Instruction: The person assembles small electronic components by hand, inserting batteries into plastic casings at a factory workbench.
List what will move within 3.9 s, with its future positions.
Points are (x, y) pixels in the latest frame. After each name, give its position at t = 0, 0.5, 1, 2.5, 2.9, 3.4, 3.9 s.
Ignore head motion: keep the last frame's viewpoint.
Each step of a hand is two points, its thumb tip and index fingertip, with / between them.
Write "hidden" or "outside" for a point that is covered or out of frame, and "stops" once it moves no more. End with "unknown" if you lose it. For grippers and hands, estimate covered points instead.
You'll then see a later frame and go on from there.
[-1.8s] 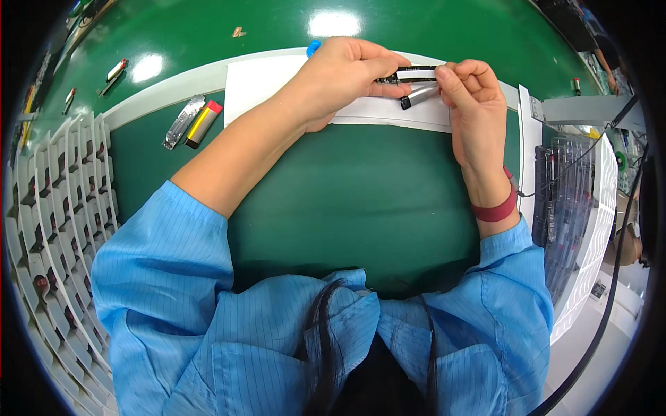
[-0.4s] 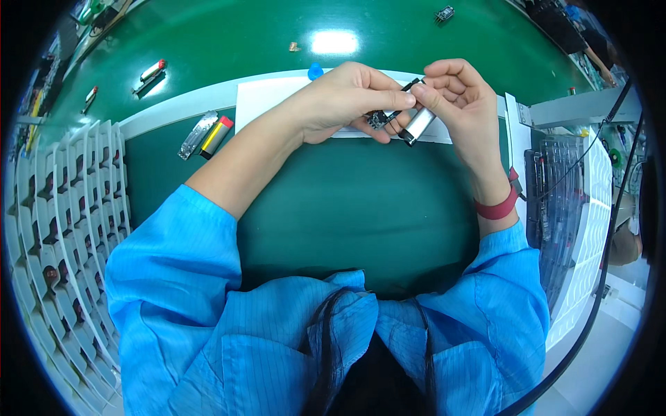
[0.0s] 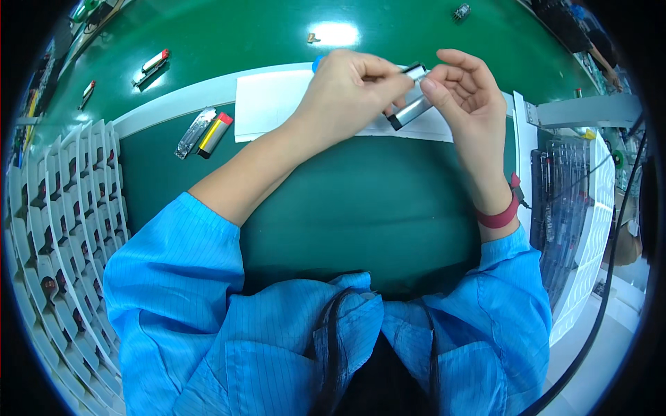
circuit board with red-capped battery: (409, 99) (427, 131) (426, 114) (432, 111) (414, 77) (429, 79) (431, 90)
white adhesive strip: (414, 74) (422, 108) (427, 89) (438, 90) (487, 80) (542, 74) (542, 74)
left hand: (410, 82)/(410, 93) (423, 101)/(432, 119) (435, 99)/(437, 113) (439, 111)/(442, 106) (416, 69)/(433, 77) (406, 67)/(421, 63) (420, 96)/(423, 74)
right hand: (424, 82)/(439, 55) (446, 95)/(444, 82) (448, 85)/(454, 60) (452, 88)/(468, 76) (485, 66)/(495, 55) (458, 74)/(444, 43) (442, 72)/(457, 61)

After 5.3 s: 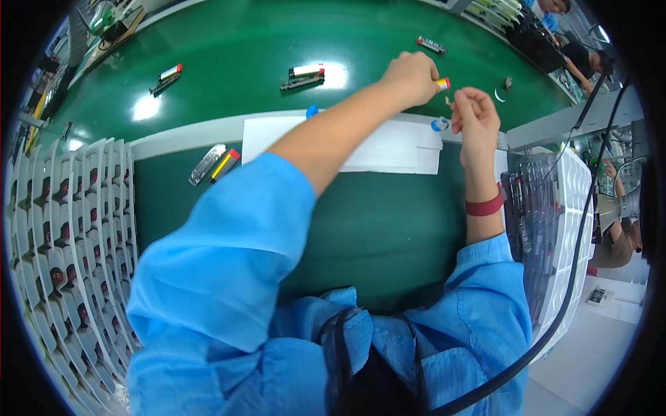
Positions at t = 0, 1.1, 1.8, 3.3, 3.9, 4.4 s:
circuit board with red-capped battery: (439, 85) (492, 117) stops
circuit board with red-capped battery: (304, 76) (388, 102) (379, 144) (399, 143) (395, 138) (395, 138)
white adhesive strip: hidden hidden hidden (447, 135) (393, 135) (393, 135)
left hand: (435, 90)/(429, 78) (374, 104)/(384, 92) (373, 148)/(393, 125) (383, 134)/(390, 135) (377, 127)/(388, 132) (378, 128)/(387, 133)
right hand: (456, 92)/(459, 91) (423, 100)/(407, 102) (403, 145)/(411, 115) (465, 131)/(473, 119) (419, 129)/(427, 123) (418, 130)/(426, 124)

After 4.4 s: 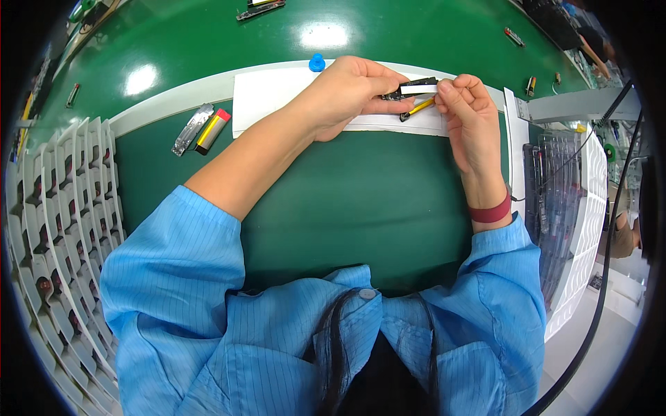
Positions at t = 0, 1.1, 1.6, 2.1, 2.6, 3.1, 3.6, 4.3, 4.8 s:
circuit board with red-capped battery: (416, 96) (424, 126) (433, 105) (438, 104) (422, 91) (438, 78) (446, 99) (443, 98) outside
white adhesive strip: (419, 89) (430, 115) (439, 89) (449, 88) (511, 69) (557, 60) stops
left hand: (400, 82)/(408, 89) (409, 91)/(421, 104) (435, 106)/(437, 100) (432, 98)/(438, 107) (419, 84)/(431, 91) (411, 68)/(424, 67) (426, 101)/(433, 90) (424, 110)/(427, 87) (311, 8)/outside
right hand: (445, 87)/(453, 82) (450, 102)/(447, 87) (442, 86)/(457, 71) (443, 93)/(459, 79) (441, 113)/(459, 100) (452, 79)/(441, 50) (451, 90)/(457, 67) (436, 84)/(465, 81) (463, 74)/(471, 66)

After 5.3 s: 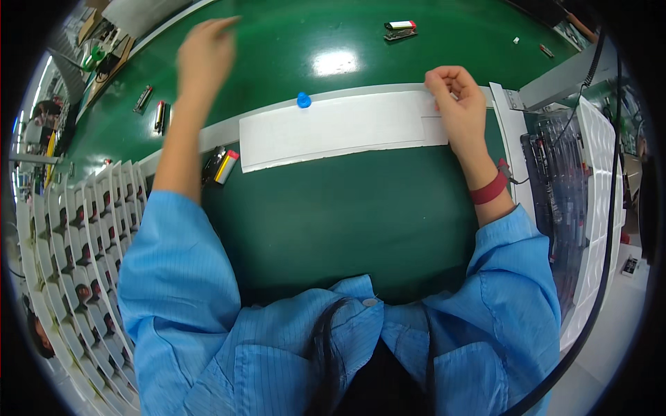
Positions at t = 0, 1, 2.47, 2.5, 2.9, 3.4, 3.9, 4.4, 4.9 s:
circuit board with red-capped battery: (400, 30) (398, 100) (387, 102) (388, 103) (385, 104) (386, 105) (392, 117) stops
left hand: (234, 37)/(234, 27) (377, 98)/(381, 87) (367, 94)/(378, 92) (366, 93)/(377, 91) (365, 95)/(376, 93) (369, 99)/(377, 96) (373, 109)/(382, 105) (388, 113)/(401, 113) (389, 115)/(400, 117)
right hand: (429, 76)/(430, 76) (420, 84)/(410, 67) (410, 88)/(422, 78) (409, 87)/(421, 78) (410, 88)/(420, 81) (404, 92)/(418, 84) (412, 99)/(411, 80) (399, 94)/(406, 80) (401, 95)/(408, 76)

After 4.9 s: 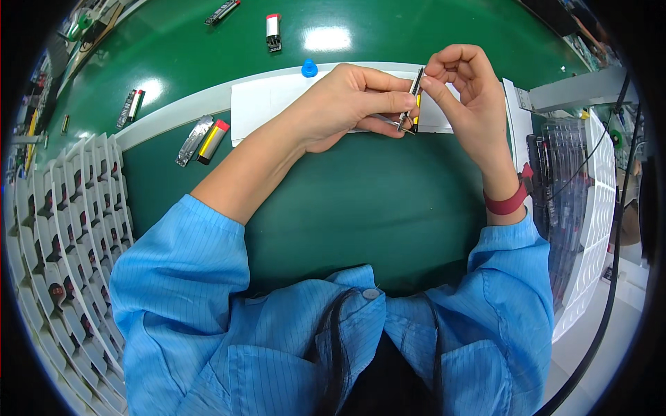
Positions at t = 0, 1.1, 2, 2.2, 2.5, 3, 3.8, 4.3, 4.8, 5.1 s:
circuit board with red-capped battery: (412, 102) (413, 70) (417, 93) (420, 92) (419, 91) (412, 76) (334, 18) stops
circuit board with red-capped battery: (130, 108) (130, 108) (130, 108) (130, 108) (130, 108) (130, 108) (215, 68) (406, 127) (392, 97) (388, 96)
white adhesive strip: (416, 83) (537, 64) (537, 64) (537, 64) (537, 64) (537, 64) hidden hidden hidden hidden
white adhesive strip: hidden hidden hidden hidden hidden hidden hidden hidden (449, 100) (406, 85)
left hand: (413, 97)/(420, 101) (398, 69)/(418, 66) (410, 100)/(416, 81) (413, 103)/(418, 78) (414, 109)/(421, 85) (406, 84)/(405, 62) (205, 72)/(209, 56) (392, 105)/(401, 95) (387, 82)/(394, 82) (381, 77)/(390, 78)
right hand: (426, 78)/(437, 59) (461, 62)/(468, 38) (430, 76)/(435, 57) (424, 74)/(437, 55) (421, 75)/(436, 60) (421, 71)/(441, 51) (459, 57)/(453, 54) (451, 107)/(442, 98) (467, 67)/(465, 49) (430, 73)/(443, 62)

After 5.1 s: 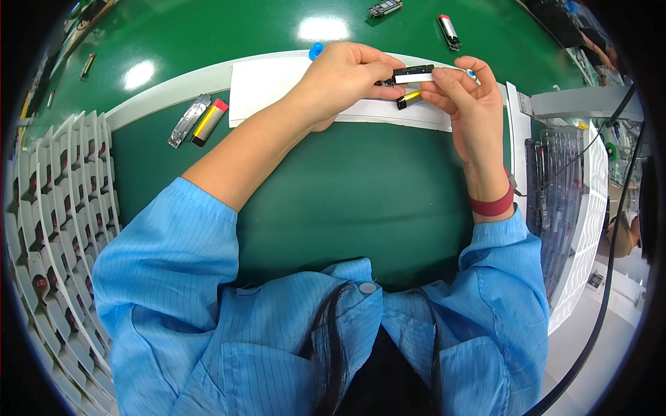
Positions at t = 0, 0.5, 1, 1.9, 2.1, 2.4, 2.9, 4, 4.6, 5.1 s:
circuit board with red-capped battery: (411, 84) (410, 85) (413, 86) (420, 90) (420, 92) (418, 100) (423, 95) (417, 72) (432, 79) (430, 80)
white adhesive strip: (414, 78) (412, 77) (413, 79) (418, 79) (422, 79) (423, 83) (423, 79) hidden (500, 33) (500, 33)
left hand: (390, 68)/(398, 70) (391, 71)/(399, 73) (400, 79)/(401, 76) (414, 83)/(424, 93) (414, 89)/(420, 101) (416, 94)/(420, 107) (414, 90)/(419, 100) (408, 74)/(422, 77) (398, 69)/(415, 73) (413, 87)/(416, 73)
right hand: (440, 69)/(453, 60) (438, 73)/(451, 61) (432, 75)/(454, 65) (426, 76)/(442, 58) (430, 78)/(447, 58) (431, 81)/(445, 58) (437, 73)/(452, 64) (467, 71)/(475, 57) (448, 78)/(436, 46) (435, 68)/(443, 51)

